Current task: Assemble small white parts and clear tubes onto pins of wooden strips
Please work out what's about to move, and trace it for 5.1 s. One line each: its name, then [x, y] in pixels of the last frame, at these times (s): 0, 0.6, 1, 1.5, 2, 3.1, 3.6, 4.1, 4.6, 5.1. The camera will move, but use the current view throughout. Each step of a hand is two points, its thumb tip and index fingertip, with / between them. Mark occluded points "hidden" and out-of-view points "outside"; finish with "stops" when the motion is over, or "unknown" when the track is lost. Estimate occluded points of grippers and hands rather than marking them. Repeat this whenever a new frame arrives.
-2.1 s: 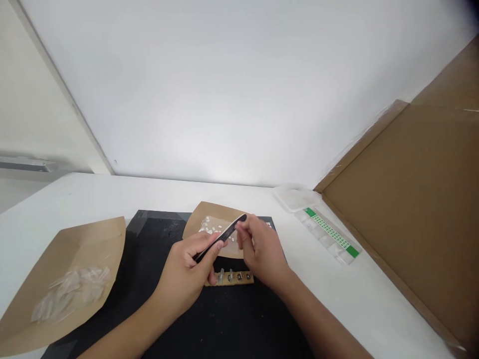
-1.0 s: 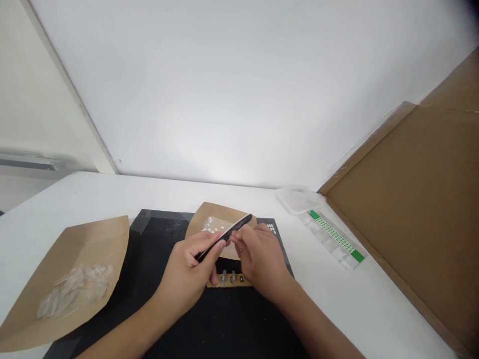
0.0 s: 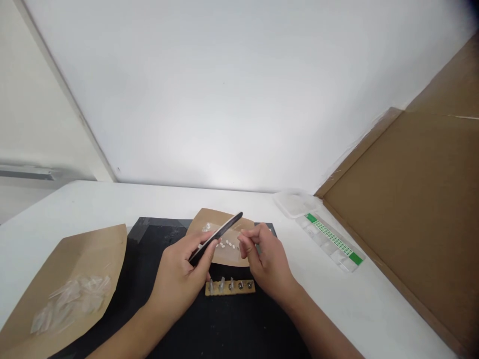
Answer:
black nail file: [217, 236] [224, 238] [227, 239] [232, 244] [237, 250] [221, 236] [219, 232] [218, 230] [220, 233] [222, 233]
clear plastic nail tip: [238, 233] [234, 248] [232, 254] [234, 261] [236, 266] [245, 277] [244, 283] [242, 284] [250, 281] [250, 265]
left hand: [217, 244]/[218, 233] [218, 250]/[231, 245] [226, 255]/[234, 253] [231, 256]/[235, 263] [236, 261]/[238, 267] [218, 247]/[225, 241] [212, 245]/[221, 240] [209, 247]/[221, 238] [212, 249]/[223, 241] [215, 252]/[224, 241]
right hand: [243, 236]/[245, 242] [241, 248]/[248, 252] [234, 258]/[241, 261] [231, 268]/[238, 270] [223, 279]/[243, 278] [237, 304]/[246, 271] [239, 312]/[246, 275] [237, 309]/[247, 279] [244, 301]/[253, 275] [257, 258]/[252, 258]

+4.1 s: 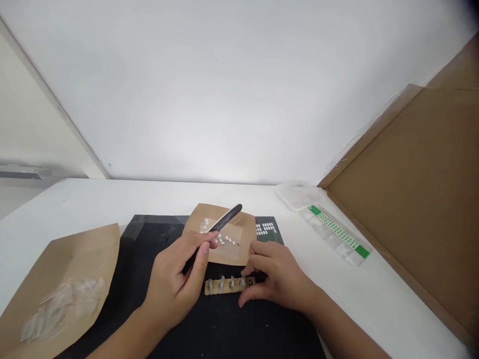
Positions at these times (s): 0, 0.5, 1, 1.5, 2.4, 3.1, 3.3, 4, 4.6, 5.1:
black nail file: [216, 228] [217, 231] [219, 231] [219, 232] [221, 233] [226, 238] [232, 250] [237, 252] [237, 256] [230, 246]
clear plastic nail tip: [243, 283] [251, 280] [251, 263] [251, 263] [253, 253] [253, 256] [250, 268] [241, 275] [242, 283] [244, 271]
brown paper tray with small white pieces: [219, 233] [219, 233] [219, 233] [209, 222] stops
left hand: [205, 248]/[218, 237] [208, 250]/[220, 240] [212, 252]/[222, 240] [213, 253]/[221, 242] [212, 254]/[223, 244] [218, 261]/[232, 251] [226, 273]/[240, 262] [233, 279]/[237, 273] [230, 284]/[233, 279] [225, 268]/[226, 266]
right hand: [238, 309]/[248, 277] [244, 302]/[254, 273] [258, 255]/[253, 255] [253, 268]/[251, 257] [257, 254]/[258, 256] [257, 254]/[262, 244] [254, 264]/[265, 249] [244, 274]/[249, 263] [240, 301]/[242, 282] [244, 284]/[243, 265]

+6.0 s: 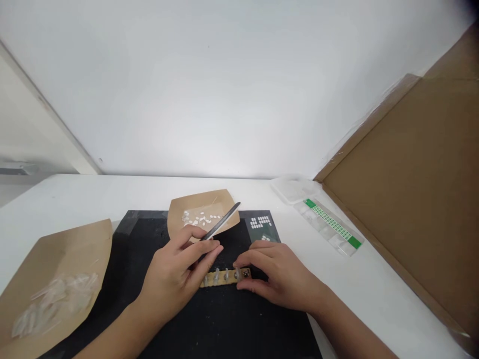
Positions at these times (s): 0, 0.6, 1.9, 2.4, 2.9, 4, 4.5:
right hand: [240, 286]/[237, 268] [238, 287]/[237, 269] [238, 287]/[240, 276] [237, 290]/[240, 280] [237, 284]/[243, 285] [237, 281]/[243, 284] [231, 294]/[229, 274]

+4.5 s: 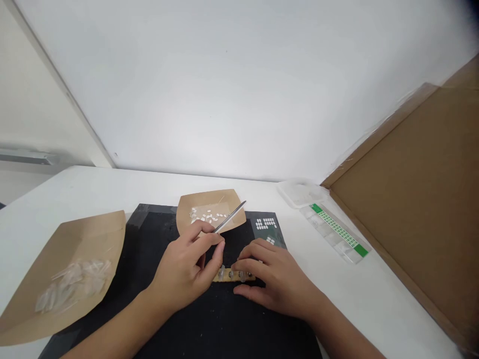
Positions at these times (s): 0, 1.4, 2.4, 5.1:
black nail file: [222, 225] [221, 221] [223, 227] [196, 225]
left hand: [218, 246]/[223, 247] [215, 239]/[225, 234] [212, 241]/[216, 223] [204, 223]/[204, 217]
right hand: [236, 290]/[235, 271] [280, 229]/[271, 228] [270, 231]/[275, 236] [111, 203]/[101, 203]

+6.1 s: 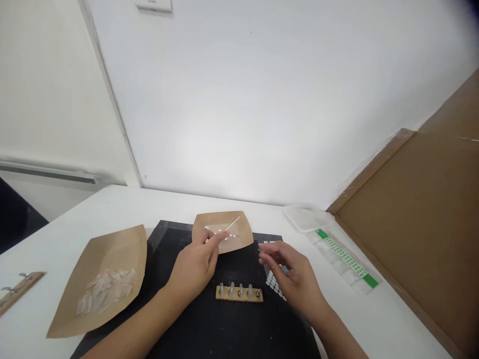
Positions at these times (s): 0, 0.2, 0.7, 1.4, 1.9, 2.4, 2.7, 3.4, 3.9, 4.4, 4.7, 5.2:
black nail file: [223, 232] [221, 240] [219, 244] [229, 252] [236, 249] [234, 249] [231, 248] [230, 247] [232, 247] [232, 246] stops
clear plastic nail tip: [260, 251] [257, 252] [265, 246] [257, 253] [255, 250] [246, 243] [244, 240] [239, 244] [239, 245] [240, 241] [239, 244] [243, 239]
left hand: [216, 244]/[227, 235] [219, 253]/[224, 249] [209, 255]/[224, 249] [226, 262]/[233, 259] [230, 255]/[235, 255] [234, 252]/[231, 273] [231, 251]/[232, 265] [229, 253]/[236, 251] [229, 253]/[237, 250] [229, 252]/[234, 257] [229, 253]/[236, 253] [229, 253]/[236, 250]
right hand: [265, 253]/[259, 248] [263, 253]/[256, 249] [271, 245]/[267, 242] [261, 250]/[257, 250] [258, 251]/[255, 254] [251, 244]/[251, 251] [246, 241]/[247, 250] [245, 241]/[245, 252] [245, 242]/[246, 253] [244, 241]/[244, 253] [243, 242]/[245, 254] [247, 240]/[248, 251]

